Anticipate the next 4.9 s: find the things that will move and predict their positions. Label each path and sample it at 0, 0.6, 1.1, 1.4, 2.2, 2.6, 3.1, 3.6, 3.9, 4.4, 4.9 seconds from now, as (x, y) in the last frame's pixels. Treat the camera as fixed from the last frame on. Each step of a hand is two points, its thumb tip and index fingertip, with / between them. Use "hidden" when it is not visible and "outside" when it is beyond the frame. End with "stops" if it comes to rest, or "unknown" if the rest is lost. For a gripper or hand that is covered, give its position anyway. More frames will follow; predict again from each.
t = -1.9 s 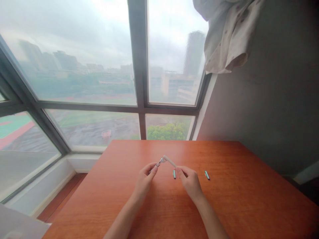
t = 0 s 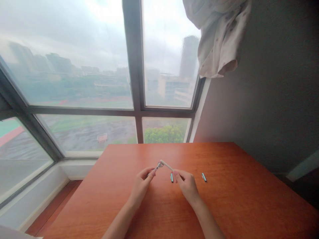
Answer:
right hand: (175, 171)/(174, 182) (176, 170)/(175, 181) (175, 172)/(172, 176) (175, 173)/(171, 176) (176, 173)/(173, 174) (175, 174)/(173, 178) (175, 175)/(172, 178) (175, 174)/(172, 178) (175, 174)/(173, 178) (176, 173)/(173, 176) (175, 174)/(173, 179)

